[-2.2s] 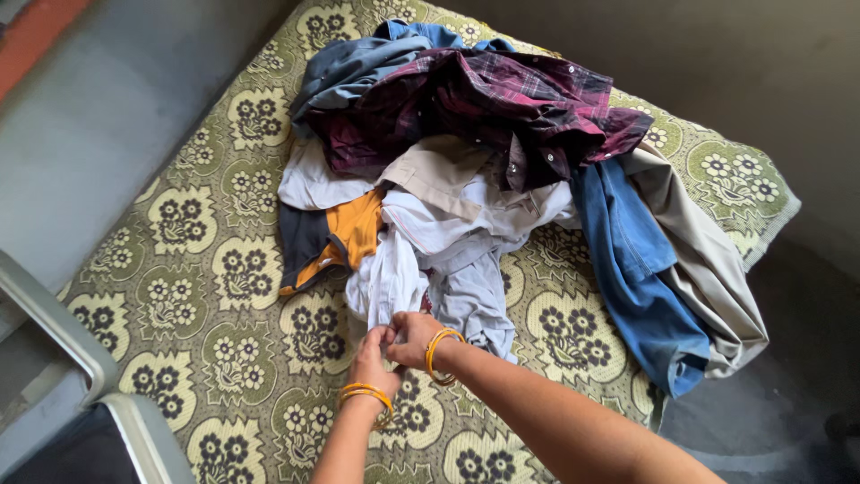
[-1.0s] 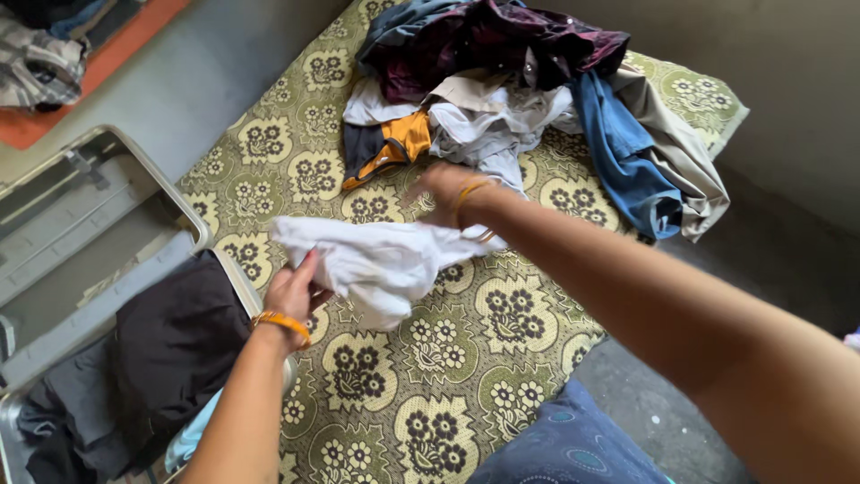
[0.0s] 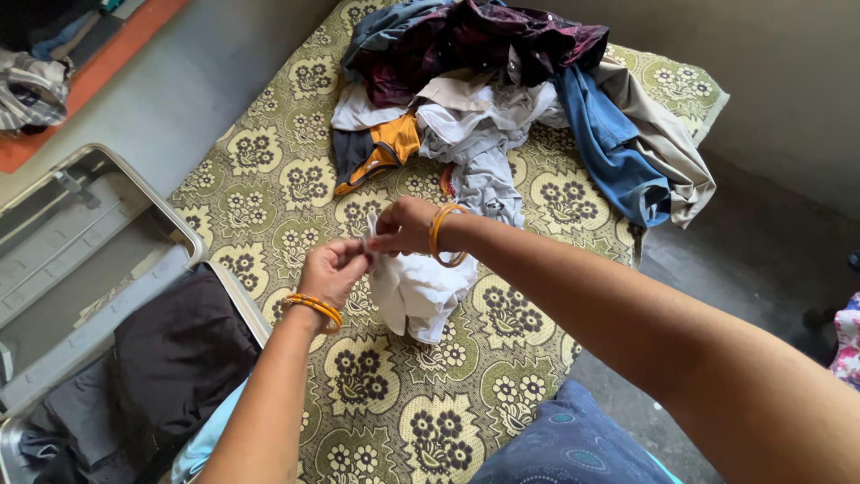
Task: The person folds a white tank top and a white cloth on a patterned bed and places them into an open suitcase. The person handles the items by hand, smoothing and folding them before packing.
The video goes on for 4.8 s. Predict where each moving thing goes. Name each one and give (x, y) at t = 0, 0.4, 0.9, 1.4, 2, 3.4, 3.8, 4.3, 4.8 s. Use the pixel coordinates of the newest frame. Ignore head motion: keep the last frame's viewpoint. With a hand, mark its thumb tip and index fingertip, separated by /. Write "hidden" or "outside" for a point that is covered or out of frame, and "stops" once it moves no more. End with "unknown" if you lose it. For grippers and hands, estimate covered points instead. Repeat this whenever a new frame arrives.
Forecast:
white tank top: (421, 289) (419, 287) (419, 277) (398, 294) (402, 281) (421, 248) (410, 167) (396, 239) (384, 239)
left hand: (368, 259)/(372, 251) (371, 251)/(375, 245) (369, 258)/(376, 252) (356, 230)/(363, 232) (370, 216)/(367, 220) (407, 177)/(449, 187) (241, 21)/(334, 17) (326, 251)/(338, 243) (245, 244)/(271, 258)
right hand: (371, 248)/(381, 249) (389, 244)/(396, 234) (403, 210)/(420, 218) (393, 246)/(368, 227) (351, 221)/(340, 223) (423, 243)/(415, 230) (423, 253)/(415, 241) (405, 231)/(393, 219) (388, 150)/(389, 164)

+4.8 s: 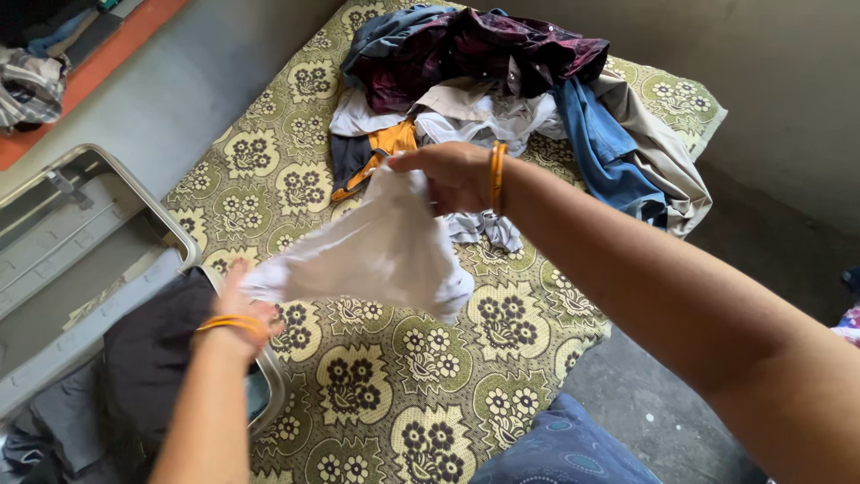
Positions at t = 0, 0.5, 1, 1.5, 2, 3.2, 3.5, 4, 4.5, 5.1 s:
white tank top: (383, 253) (382, 262) (367, 205) (386, 251) (402, 271) (447, 260) (454, 285) (456, 302) (451, 293) (409, 241)
left hand: (242, 256)/(269, 270) (345, 246)/(331, 241) (299, 237)/(308, 230) (308, 238)/(322, 222) (323, 238)/(329, 242) (381, 253)/(383, 245) (395, 256)/(402, 244) (402, 262)/(411, 243) (394, 261)/(371, 230) (302, 286)/(311, 284)
right hand: (387, 164)/(389, 177) (332, 200)/(362, 113) (409, 87)/(385, 109) (400, 186)/(400, 191) (446, 217)/(461, 204) (416, 161)/(413, 177) (426, 237)/(415, 237) (409, 283)/(410, 256) (380, 254)/(378, 253) (466, 79)/(456, 81)

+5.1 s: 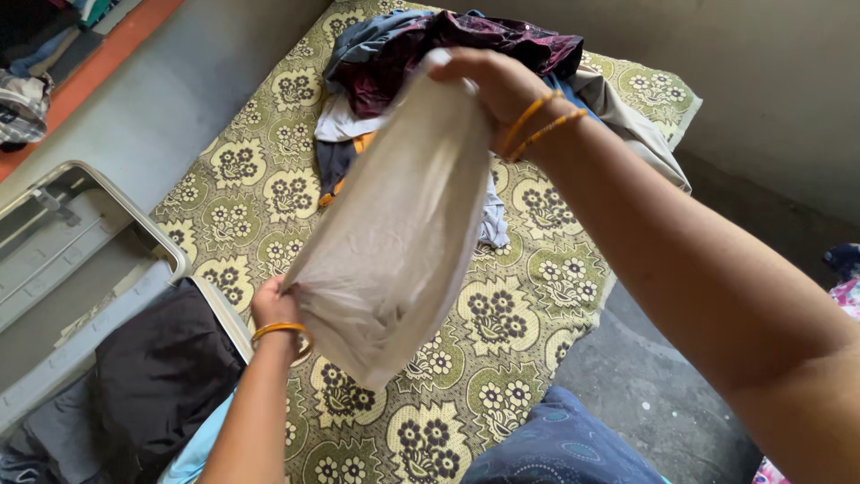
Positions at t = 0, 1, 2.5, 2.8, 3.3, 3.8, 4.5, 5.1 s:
white tank top: (396, 235) (426, 270) (454, 290) (430, 324) (459, 317) (431, 324) (424, 301) (444, 309)
left hand: (294, 285)/(302, 282) (298, 328)/(298, 315) (412, 295)/(408, 269) (351, 340)/(327, 330) (449, 363)/(446, 356) (403, 419)/(408, 415) (363, 377)/(370, 375) (415, 312)/(411, 286)
right hand: (441, 71)/(433, 74) (522, 166)/(539, 158) (455, 347)/(443, 341) (453, 371)/(448, 375) (451, 324)/(444, 303) (456, 221)/(461, 221) (525, 219)/(537, 212) (462, 267)/(460, 260)

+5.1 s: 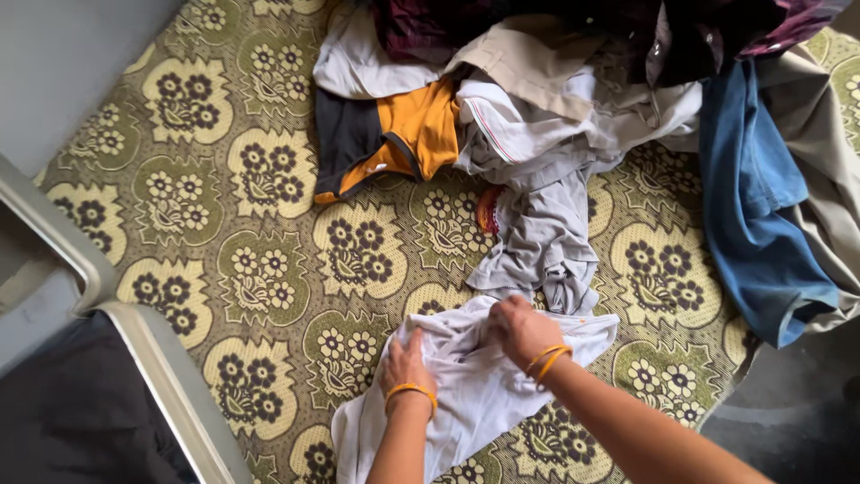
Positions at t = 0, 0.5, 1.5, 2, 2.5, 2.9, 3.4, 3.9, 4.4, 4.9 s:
white tank top: (464, 383) (479, 294) (354, 380) (409, 473) outside (410, 426) (439, 425) (458, 468) (455, 433) (452, 397)
left hand: (420, 371)/(417, 327) (413, 308)/(412, 302) (228, 440)/(223, 425) outside outside outside outside outside outside (489, 365)/(482, 349)
right hand: (498, 326)/(495, 313) (488, 284)/(494, 248) (524, 289)/(474, 194) (720, 195)/(698, 123) outside (607, 398)/(588, 383) (646, 427)/(640, 405) outside/(651, 479) (541, 353)/(526, 333) (593, 289)/(596, 270)

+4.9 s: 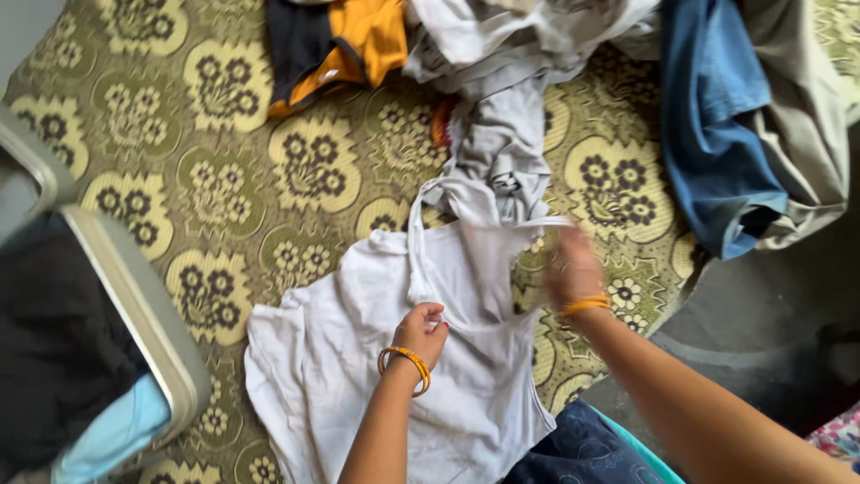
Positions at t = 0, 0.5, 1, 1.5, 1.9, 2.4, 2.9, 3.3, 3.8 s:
white tank top: (403, 356) (430, 337) (454, 329) (440, 321) (427, 345) (420, 351) (408, 350) (399, 350) (401, 342)
left hand: (444, 326)/(439, 311) (466, 292)/(456, 266) (457, 280)/(456, 279) (322, 327)/(304, 316) (293, 339)/(263, 361) (284, 333)/(286, 337) (209, 359)/(198, 337) (196, 357)/(162, 332) (315, 425)/(293, 437)
right hand: (553, 252)/(558, 233) (597, 274)/(602, 261) (566, 194)/(554, 182) (583, 187)/(599, 169) (406, 256)/(409, 244) (391, 257)/(405, 250) (414, 212)/(427, 207) (392, 218)/(404, 202) (375, 420)/(373, 413)

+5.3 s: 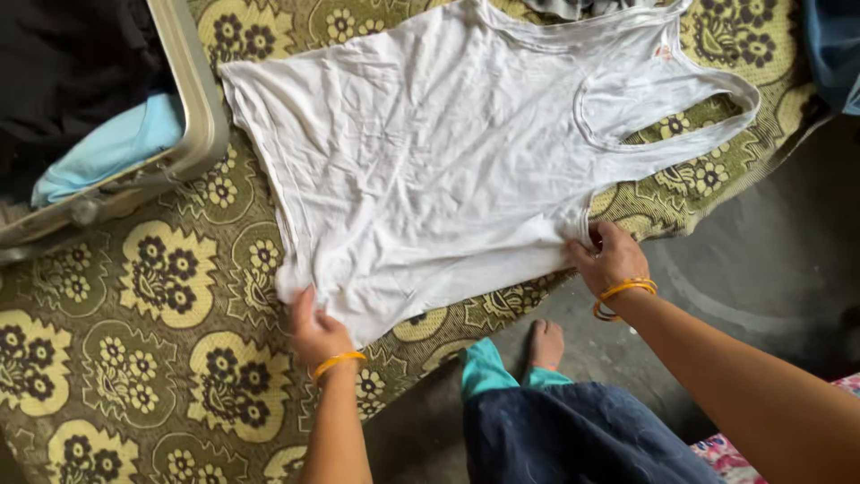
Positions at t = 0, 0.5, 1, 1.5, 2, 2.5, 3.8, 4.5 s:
white tank top: (450, 161) (448, 154) (430, 147) (453, 183) (449, 183) (445, 222) (423, 81) (448, 68)
left hand: (316, 308)/(307, 284) (332, 322)/(308, 317) (281, 331)/(276, 334) (327, 383)/(316, 378) (302, 371)/(306, 370) outside/(63, 386) (244, 13)/(214, 18) (402, 159)/(392, 128)
right hand: (567, 242)/(585, 231) (572, 235)/(585, 214) (574, 223)/(581, 226) (595, 253)/(615, 269) (611, 238)/(611, 238) outside outside outside

